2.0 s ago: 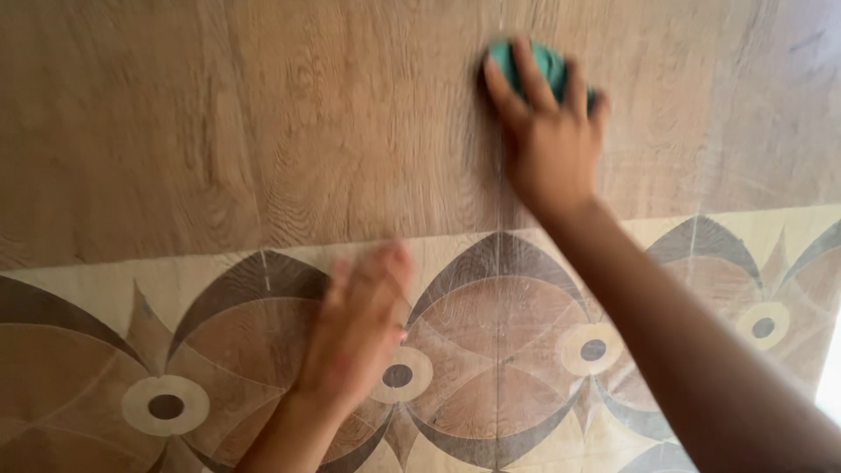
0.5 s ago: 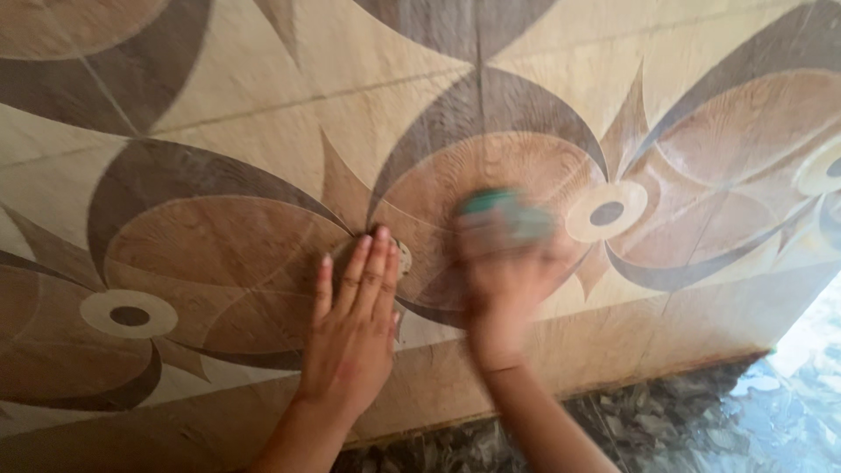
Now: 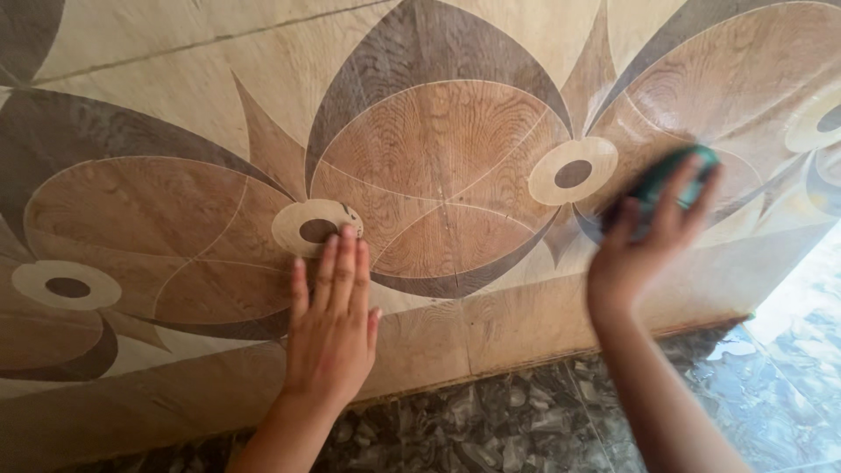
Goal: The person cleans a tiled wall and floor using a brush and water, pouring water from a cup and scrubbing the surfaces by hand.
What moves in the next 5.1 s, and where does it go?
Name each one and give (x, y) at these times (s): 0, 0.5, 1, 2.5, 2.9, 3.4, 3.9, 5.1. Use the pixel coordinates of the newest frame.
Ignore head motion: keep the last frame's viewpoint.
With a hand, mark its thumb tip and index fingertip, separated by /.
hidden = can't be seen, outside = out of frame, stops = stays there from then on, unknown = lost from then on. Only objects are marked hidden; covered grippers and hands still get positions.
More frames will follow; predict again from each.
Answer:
teal oval scrub brush: (664, 191) (569, 358) (700, 470) hidden hidden hidden hidden hidden
left hand: (382, 302)/(360, 239) (462, 406)/(477, 339) (652, 418)/(656, 338) unknown
right hand: (644, 209)/(694, 148) (572, 401)/(530, 348) (728, 434)/(737, 379) unknown

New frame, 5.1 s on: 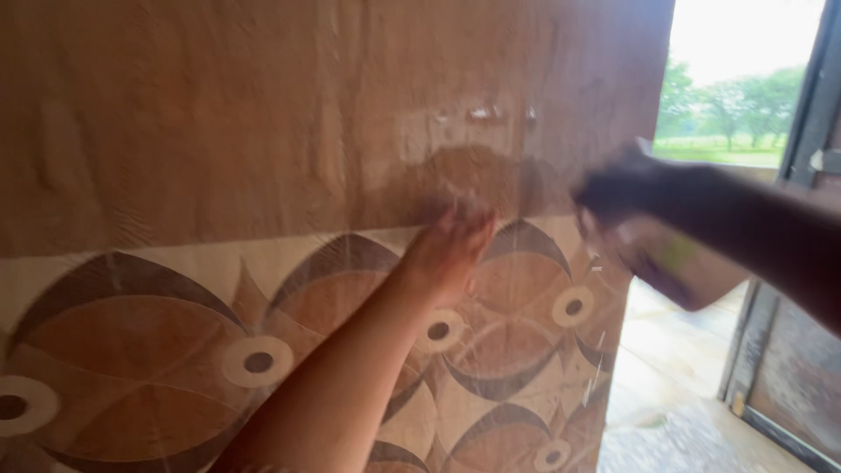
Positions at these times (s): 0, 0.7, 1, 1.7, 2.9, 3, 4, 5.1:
white plastic cup with purple and green label: (673, 250) (497, 226) (645, 445) (365, 202) (222, 245) (199, 243) outside outside
left hand: (473, 280)/(493, 222) (343, 316)/(356, 248) (397, 460)/(390, 427) (247, 245)/(235, 223) (173, 279)/(159, 197) (171, 264)/(154, 182) (397, 277)/(400, 153) outside
right hand: (600, 241)/(593, 224) (467, 183)/(447, 163) (584, 412)/(551, 416) (317, 139)/(296, 118) (165, 156)/(161, 142) (145, 149)/(154, 143) outside outside

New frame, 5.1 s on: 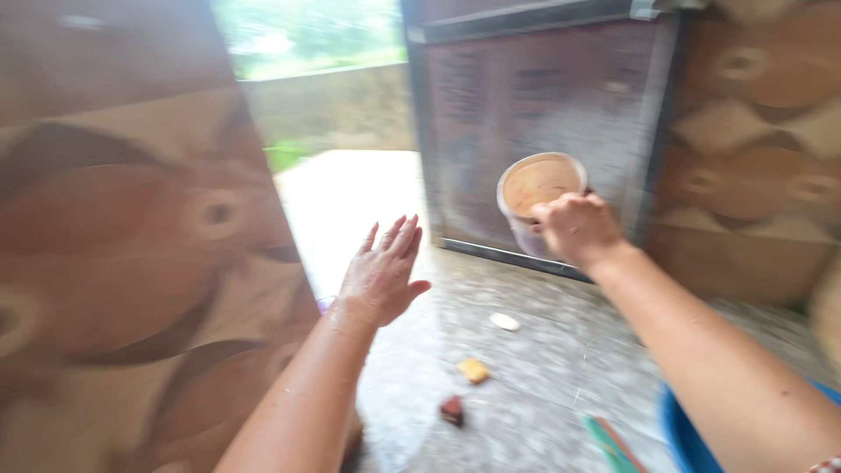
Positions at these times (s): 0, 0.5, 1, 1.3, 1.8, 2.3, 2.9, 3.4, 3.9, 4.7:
white plastic cup with purple and green label: (540, 201) outside outside (731, 454) (554, 247) (268, 58) outside outside outside outside
left hand: (429, 286)/(415, 229) (663, 371)/(647, 312) (650, 466)/(639, 408) (626, 430)/(629, 376) (552, 237)/(522, 221) outside/(187, 12) outside outside outside outside
right hand: (539, 224)/(542, 222) (830, 423)/(828, 422) outside (745, 467)/(728, 445) (610, 233)/(640, 171) (281, 61)/(248, 51) outside outside outside outside

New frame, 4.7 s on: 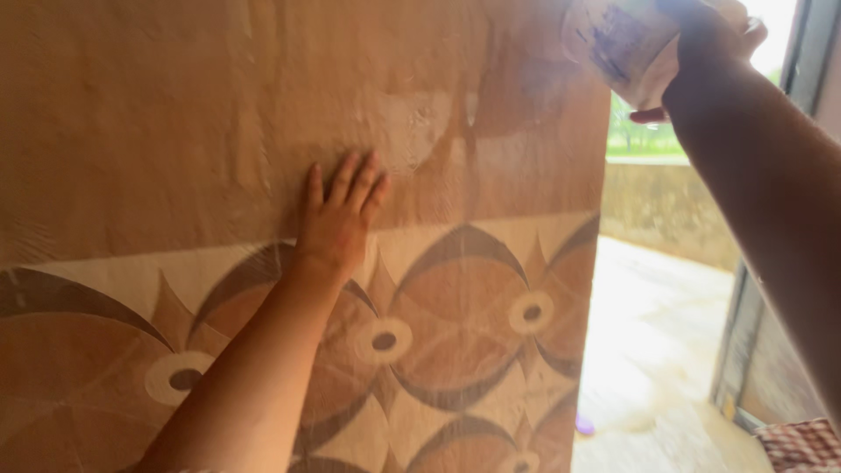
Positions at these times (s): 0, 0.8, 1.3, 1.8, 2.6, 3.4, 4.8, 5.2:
white plastic cup with purple and green label: (637, 45) hidden hidden hidden outside outside stops
left hand: (355, 220)/(384, 174) (505, 322)/(520, 286) (476, 409)/(498, 368) outside/(483, 441) outside outside outside outside

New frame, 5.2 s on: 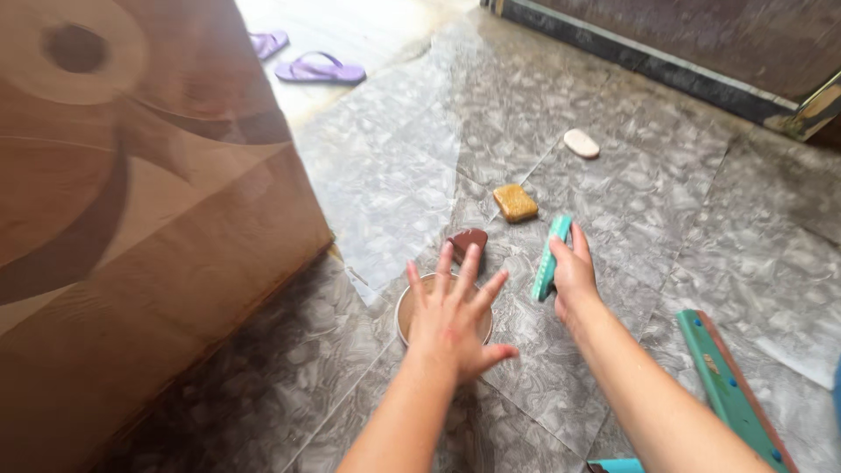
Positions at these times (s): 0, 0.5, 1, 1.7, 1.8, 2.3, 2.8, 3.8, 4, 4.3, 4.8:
teal oval scrub brush: (551, 258) (526, 204) (520, 218) (548, 250) (551, 251) (320, 261) outside outside outside outside hidden
left hand: (519, 356)/(510, 264) (508, 277)/(490, 217) (509, 271)/(490, 210) (503, 254)/(472, 208) (488, 245)/(463, 210) (295, 333)/(261, 262) outside outside outside outside unknown
right hand: (554, 236)/(567, 218) (507, 220)/(503, 186) (505, 238)/(498, 210) (565, 238)/(558, 215) (581, 239)/(551, 220) (378, 225)/(368, 178) outside outside outside outside outside

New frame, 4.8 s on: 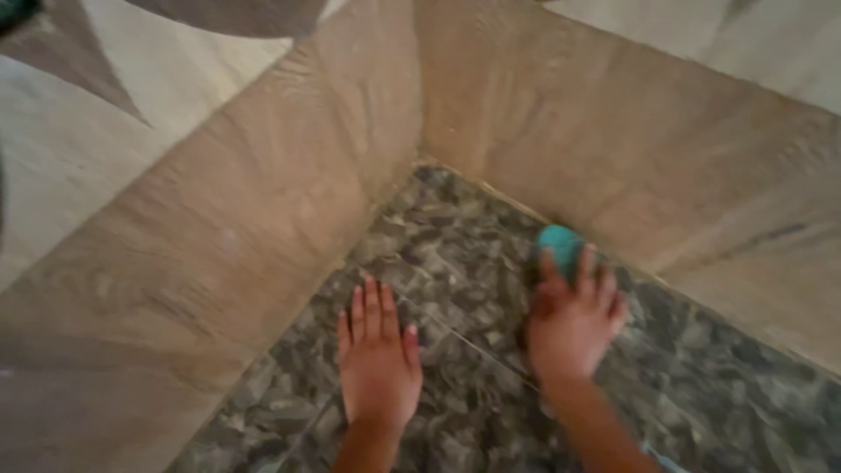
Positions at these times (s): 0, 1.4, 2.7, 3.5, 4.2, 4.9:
teal oval scrub brush: (560, 255) (481, 343) (388, 255) (373, 254) (506, 164) (535, 183)
left hand: (411, 322)/(381, 283) (315, 418)/(275, 372) (116, 263)/(177, 153) (59, 392)/(97, 223) (77, 284)/(131, 147) (92, 281)/(142, 147)
right hand: (531, 287)/(525, 255) (503, 416)/(484, 382) (408, 245)/(424, 177) (404, 268)/(423, 227) (508, 159)/(515, 144) (530, 180)/(567, 155)

